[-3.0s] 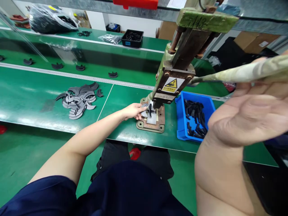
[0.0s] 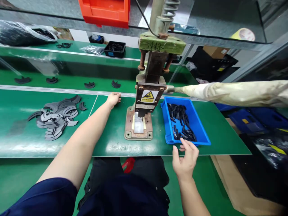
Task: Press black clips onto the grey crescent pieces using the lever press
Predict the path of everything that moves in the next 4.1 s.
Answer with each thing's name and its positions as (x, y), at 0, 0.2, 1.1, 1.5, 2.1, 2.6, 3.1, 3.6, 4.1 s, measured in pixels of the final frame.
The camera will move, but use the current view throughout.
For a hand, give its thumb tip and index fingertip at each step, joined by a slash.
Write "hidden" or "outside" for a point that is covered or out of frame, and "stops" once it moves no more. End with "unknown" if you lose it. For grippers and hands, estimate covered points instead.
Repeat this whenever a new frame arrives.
grey crescent piece: hidden hidden hidden hidden hidden (110, 112) (119, 125) stops
left hand: (122, 93)/(120, 95) (125, 99)/(124, 101) (126, 121)/(125, 118) (83, 122)/(84, 117) (90, 104)/(86, 100) (110, 115)/(109, 112) (115, 122)/(112, 120) stops
right hand: (174, 147)/(181, 139) (178, 143)/(179, 136) (173, 147)/(177, 140) (162, 142)/(166, 135) (159, 144)/(159, 138) (175, 130)/(174, 124) (172, 121)/(175, 118) (171, 122)/(174, 118) (173, 117)/(177, 115)

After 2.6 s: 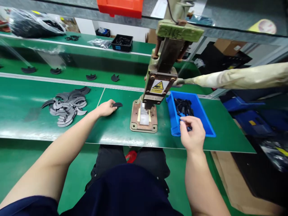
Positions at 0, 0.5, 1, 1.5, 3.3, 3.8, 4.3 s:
tape-wrapped press lever: (241, 78) (241, 78) (241, 78) (241, 78) (247, 79) (187, 115) (183, 113)
grey crescent piece: (117, 105) (125, 117) (125, 117) (125, 117) hidden hidden (126, 114)
small black clip: hidden hidden hidden (183, 114) (145, 112) stops
left hand: (117, 108)/(116, 105) (122, 114)/(119, 112) (122, 115)/(119, 113) (121, 114)/(118, 112) (143, 113)/(143, 113) (144, 113)/(144, 114) (127, 118)/(125, 111)
right hand: (181, 124)/(181, 118) (178, 117)/(181, 114) (176, 118)/(180, 114) (179, 113)/(183, 111) unknown

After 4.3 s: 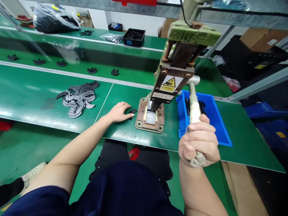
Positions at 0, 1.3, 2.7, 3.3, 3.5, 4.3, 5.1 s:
grey crescent piece: (132, 112) (148, 110) stops
grey crescent piece: hidden hidden hidden (89, 92) (93, 94) (144, 106) (146, 106)
left hand: (133, 115)/(131, 108) (153, 109)/(148, 111) (119, 97)/(120, 95) (94, 95)/(89, 90) (95, 97)/(94, 92) (146, 108)/(142, 109) (149, 108)/(147, 109)

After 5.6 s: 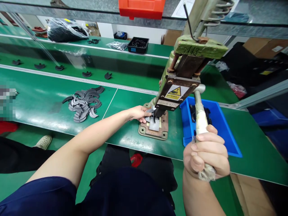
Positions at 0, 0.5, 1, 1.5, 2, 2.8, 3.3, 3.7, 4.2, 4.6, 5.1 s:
tape-wrapped press lever: (202, 124) (234, 110) (280, 91) stops
grey crescent piece: (154, 118) (151, 116) (145, 134) (150, 138) (137, 109) (133, 81) stops
grey crescent piece: (149, 113) (145, 117) (133, 142) (149, 150) (136, 107) (133, 81) stops
small black clip: hidden hidden hidden hidden hidden hidden hidden (207, 127) (160, 142) (157, 144) (157, 143)
left hand: (154, 115)/(150, 116) (152, 114)/(148, 117) (146, 126)/(141, 129) (151, 132)/(140, 133) (138, 105)/(133, 109) (135, 98)/(133, 99) (134, 102)/(132, 103) (133, 101)/(130, 102) (158, 147)/(165, 142) (154, 147)/(159, 143) (157, 148)/(153, 147)

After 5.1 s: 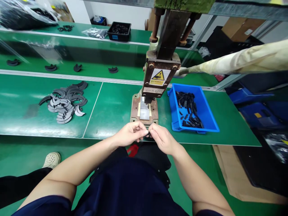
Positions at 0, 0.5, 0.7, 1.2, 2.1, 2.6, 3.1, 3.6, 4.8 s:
tape-wrapped press lever: (238, 62) (238, 62) (238, 62) (256, 60) (183, 102) (185, 103) (184, 104) (185, 105) (185, 102)
small black clip: (148, 130) (142, 106) stops
grey crescent piece: hidden hidden hidden hidden hidden (101, 114) (112, 109) (138, 104) (143, 107)
left hand: (148, 134)/(145, 134) (140, 107)/(137, 106) (142, 107)/(142, 107) (142, 107)/(144, 108) (89, 110)/(90, 105) (102, 115)/(99, 108) (113, 110)/(113, 117) (143, 105)/(137, 105) (105, 112)/(103, 109)
right hand: (150, 132)/(151, 136) (164, 124)/(163, 126) (165, 124)/(164, 125) unknown

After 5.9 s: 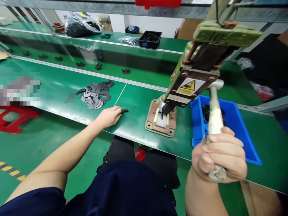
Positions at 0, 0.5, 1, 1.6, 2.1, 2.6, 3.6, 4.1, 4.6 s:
tape-wrapped press lever: (216, 122) (216, 122) (216, 123) (215, 122) (215, 122) (216, 121) (255, 100) (285, 84) (285, 84)
grey crescent piece: (162, 115) (162, 115) (162, 115) (162, 115) (162, 115) (162, 115) (161, 113) (160, 127) (163, 128)
grey crescent piece: (124, 111) (134, 120) (137, 114) (157, 109) (157, 109) (157, 110) (155, 112) (153, 124) (156, 124)
left hand: (120, 117)/(121, 115) (134, 123)/(136, 117) (140, 113)/(135, 115) (159, 110)/(155, 111) (160, 111)/(155, 111) (160, 111)/(157, 111) (161, 111)/(156, 114) (160, 124)/(153, 128) (162, 125)/(154, 127)

